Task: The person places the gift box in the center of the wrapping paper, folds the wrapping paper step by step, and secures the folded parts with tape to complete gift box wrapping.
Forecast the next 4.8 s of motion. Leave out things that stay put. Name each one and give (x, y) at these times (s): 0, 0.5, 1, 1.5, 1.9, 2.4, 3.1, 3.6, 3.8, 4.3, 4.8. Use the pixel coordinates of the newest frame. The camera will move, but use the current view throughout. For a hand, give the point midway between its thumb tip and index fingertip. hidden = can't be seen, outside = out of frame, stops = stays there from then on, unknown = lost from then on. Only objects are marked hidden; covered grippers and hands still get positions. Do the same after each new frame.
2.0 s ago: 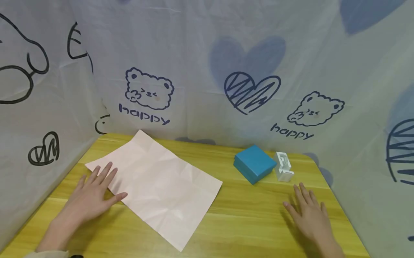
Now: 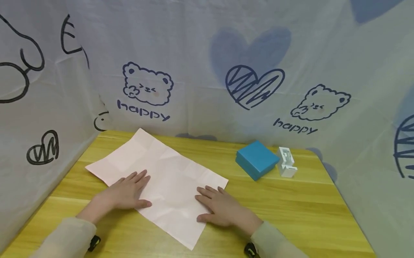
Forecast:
pink wrapping paper sheet: (165, 181) (186, 192) (203, 204) (214, 214) stops
left hand: (153, 187) (170, 205) (175, 210) (165, 205) (165, 203) (164, 203) (166, 210) (164, 210) (161, 207) (165, 201) (185, 173)
right hand: (196, 202) (220, 201) (237, 206) (251, 213) (257, 204) (255, 207) (254, 215) (257, 215) (257, 214) (257, 211) (265, 178)

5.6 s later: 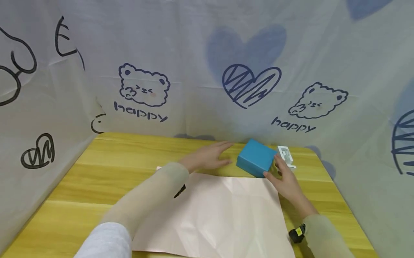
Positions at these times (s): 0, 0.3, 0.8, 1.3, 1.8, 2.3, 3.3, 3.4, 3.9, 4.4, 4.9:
pink wrapping paper sheet: (213, 214) (213, 214) (213, 214) (213, 214) (213, 214) (213, 214) (213, 214) (213, 214) (213, 214) (213, 208) (212, 203)
blue gift box: (256, 158) (257, 158) (257, 158) (257, 158) (259, 152) (252, 157) (223, 194) (220, 198) (218, 207) (217, 201) (216, 195)
left hand: (231, 151) (240, 151) (242, 152) (242, 152) (243, 148) (234, 155) (204, 192) (202, 197) (198, 208) (197, 200) (197, 195)
right hand: (265, 161) (265, 161) (264, 161) (265, 160) (268, 155) (263, 161) (236, 194) (234, 198) (230, 206) (229, 199) (227, 195)

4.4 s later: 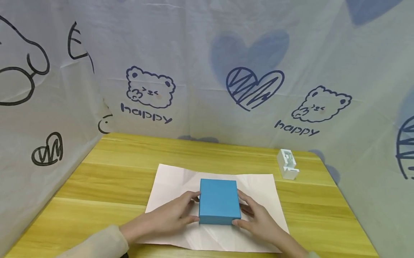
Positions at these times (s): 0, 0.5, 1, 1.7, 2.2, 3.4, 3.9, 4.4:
pink wrapping paper sheet: (215, 209) (214, 203) (214, 204) (214, 204) (214, 204) (215, 205) (215, 204) (205, 203)
left hand: (200, 200) (200, 196) (199, 193) (211, 195) unknown
right hand: (231, 200) (230, 196) (235, 194) (267, 193) (268, 197) (271, 198) (269, 186) (248, 184)

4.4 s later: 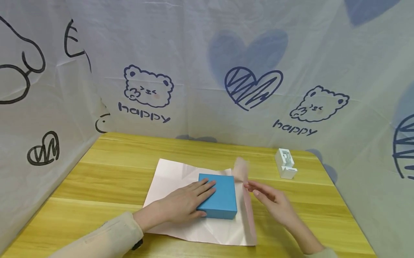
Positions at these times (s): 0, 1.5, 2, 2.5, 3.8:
right hand: (247, 183) (221, 187) (218, 185) (224, 186) unknown

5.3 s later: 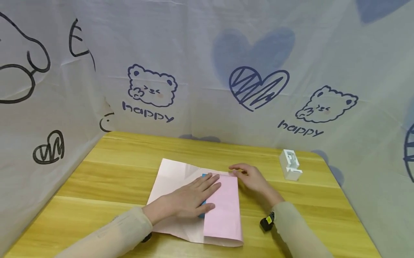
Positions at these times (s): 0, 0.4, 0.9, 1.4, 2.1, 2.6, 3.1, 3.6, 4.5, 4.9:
right hand: (229, 167) (230, 169) (232, 166) (231, 164) (237, 169) (232, 173) (231, 170) (232, 167) (231, 163) (231, 162)

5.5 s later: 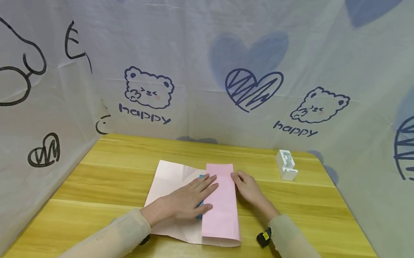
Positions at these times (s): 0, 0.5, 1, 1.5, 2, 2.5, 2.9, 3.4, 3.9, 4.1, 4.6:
right hand: (230, 175) (231, 178) (231, 191) (233, 207) (235, 217) (235, 222) (237, 225) (237, 229) (237, 233) (237, 233) (236, 237)

